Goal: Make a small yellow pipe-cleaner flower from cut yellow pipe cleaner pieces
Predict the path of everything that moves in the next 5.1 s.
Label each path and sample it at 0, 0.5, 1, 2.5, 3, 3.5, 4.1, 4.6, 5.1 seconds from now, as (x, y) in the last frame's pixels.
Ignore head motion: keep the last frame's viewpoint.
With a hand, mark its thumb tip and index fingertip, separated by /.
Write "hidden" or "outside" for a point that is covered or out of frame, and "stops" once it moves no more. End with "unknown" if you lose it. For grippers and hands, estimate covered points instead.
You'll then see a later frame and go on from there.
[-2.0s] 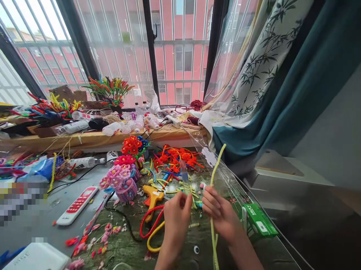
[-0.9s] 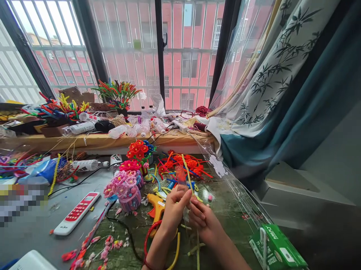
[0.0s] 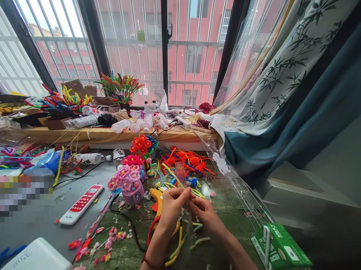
long yellow pipe cleaner: (186, 195) (197, 198) (197, 203) (184, 208) (199, 213) (201, 213) (201, 214) (198, 212) (191, 208)
clear plastic ruler: (183, 197) (177, 191) (185, 198) (183, 210) (193, 220) (195, 221) (196, 218) (194, 216) (181, 200)
left hand: (193, 188)/(194, 203) (179, 180)/(185, 198) (190, 192)/(187, 203) (189, 189)/(190, 194) (204, 199)/(205, 210) (205, 202)/(204, 215) (205, 202)/(205, 215) (201, 197)/(202, 209) (186, 186)/(186, 190)
right hand: (190, 203)/(187, 212) (194, 205)/(196, 213) (198, 204)/(196, 213) (185, 214)/(180, 220) (204, 197)/(199, 194) (203, 196)/(202, 199) (203, 198)/(200, 198) (203, 195)/(199, 193) (188, 209)/(187, 206)

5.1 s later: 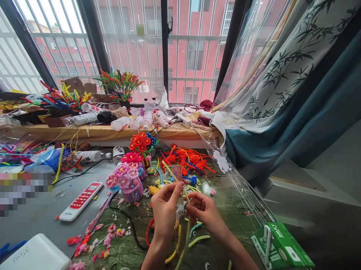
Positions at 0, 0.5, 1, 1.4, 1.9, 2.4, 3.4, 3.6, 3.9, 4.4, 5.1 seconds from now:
long yellow pipe cleaner: (189, 206) (189, 210) (183, 212) (178, 212) (178, 212) (181, 208) (181, 210) (181, 209) (179, 210) (178, 212) (177, 213)
clear plastic ruler: (179, 199) (177, 198) (175, 201) (172, 199) (171, 199) (172, 196) (176, 203) (176, 203) (175, 203) (174, 203) (172, 203)
left hand: (184, 184)/(184, 189) (178, 181)/(182, 186) (174, 182)/(175, 185) (170, 181)/(173, 185) (170, 183)/(173, 184) (172, 181)/(171, 202) (176, 184)/(177, 183) (178, 183)/(178, 183) (178, 183)/(178, 184) (177, 181)/(177, 185) (173, 180)/(172, 186)
right hand: (186, 207)/(185, 205) (187, 201)/(184, 207) (181, 209)/(181, 215) (179, 215)/(181, 220) (177, 217)/(179, 220) (182, 211)/(183, 216) (181, 214)/(183, 218) (181, 214)/(183, 219) (179, 216)/(181, 220) (177, 219)/(180, 223) (176, 225)/(178, 226)

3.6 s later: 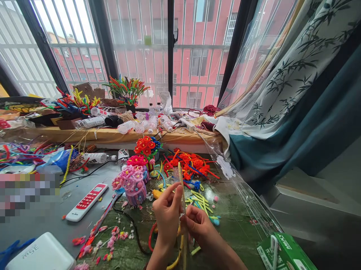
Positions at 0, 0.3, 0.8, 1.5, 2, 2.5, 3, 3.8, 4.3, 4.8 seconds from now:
long yellow pipe cleaner: (185, 214) (184, 215) (183, 216) (181, 217) (180, 218) (180, 222) (180, 221) (186, 221) stops
left hand: (183, 187)/(183, 187) (183, 187)/(182, 188) (182, 185)/(182, 189) (178, 183)/(176, 190) (175, 183)/(173, 191) (175, 182)/(173, 191) (178, 184)/(176, 193) (187, 188)/(184, 198) (188, 189)/(186, 199) (188, 190)/(187, 201)
right hand: (185, 219)/(187, 224) (184, 221)/(185, 225) (181, 224)/(184, 228) (180, 230)/(182, 231) (181, 234)/(179, 235) (182, 232)/(182, 234) (180, 235)/(174, 226) (186, 223)/(184, 223) stops

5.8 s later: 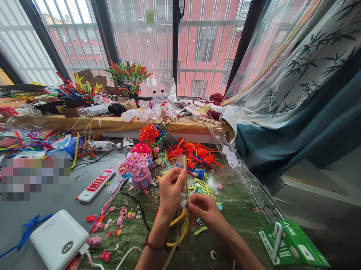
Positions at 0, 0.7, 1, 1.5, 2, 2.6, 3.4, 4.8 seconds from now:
long yellow pipe cleaner: (188, 204) (191, 206) (193, 206) (193, 202) (192, 201) (210, 191) (193, 185) (192, 184)
clear plastic ruler: (184, 194) (183, 191) (184, 188) (184, 185) (182, 184) (181, 183) hidden hidden
red and yellow scissors: (180, 211) (180, 211) (180, 211) (180, 211) (180, 211) (180, 211) (179, 210) (185, 217)
left hand: (187, 170)/(185, 179) (185, 164)/(184, 173) (188, 161)/(186, 169) (186, 158)/(186, 166) (184, 159)/(183, 165) (184, 170)/(184, 178) (165, 219)/(170, 210) (193, 226)/(186, 230)
right hand: (189, 207)/(187, 210) (191, 203)/(190, 214) (192, 201)/(189, 208) (192, 201)/(191, 207) (191, 200)/(191, 206) (209, 182)/(207, 184) (202, 189)/(203, 196) (202, 189)/(204, 198)

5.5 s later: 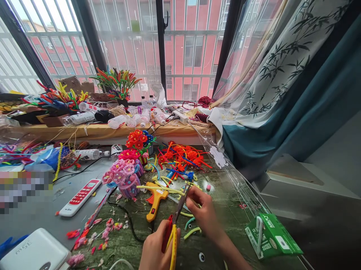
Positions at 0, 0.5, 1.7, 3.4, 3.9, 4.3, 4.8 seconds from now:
long yellow pipe cleaner: (178, 191) (177, 191) (196, 184) (189, 187) (190, 188) stops
red and yellow scissors: (174, 223) (174, 224) (155, 207) hidden hidden hidden (176, 220)
left hand: (178, 229)/(172, 242) (176, 230)/(170, 246) (168, 199)/(161, 203) unknown
right hand: (186, 198)/(190, 206) (185, 198)/(189, 206) (202, 181)/(201, 184) (193, 189)/(192, 192) stops

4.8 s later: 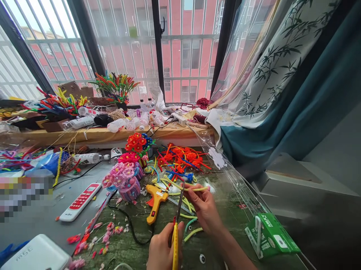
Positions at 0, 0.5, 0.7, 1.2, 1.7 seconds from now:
red and yellow scissors: (176, 223) (156, 224) (138, 231) (125, 237) (145, 212)
cut yellow pipe cleaner piece: (170, 250) (170, 250) (170, 250) (175, 210) (177, 209)
left hand: (185, 222)/(180, 247) (166, 220)/(168, 244) (151, 225)/(153, 246) (143, 228)/(137, 236) (165, 201)/(159, 208)
right hand: (189, 191)/(189, 193) (189, 189)/(192, 198) (180, 209)/(183, 211) (176, 212)/(182, 216) (181, 208)/(183, 209)

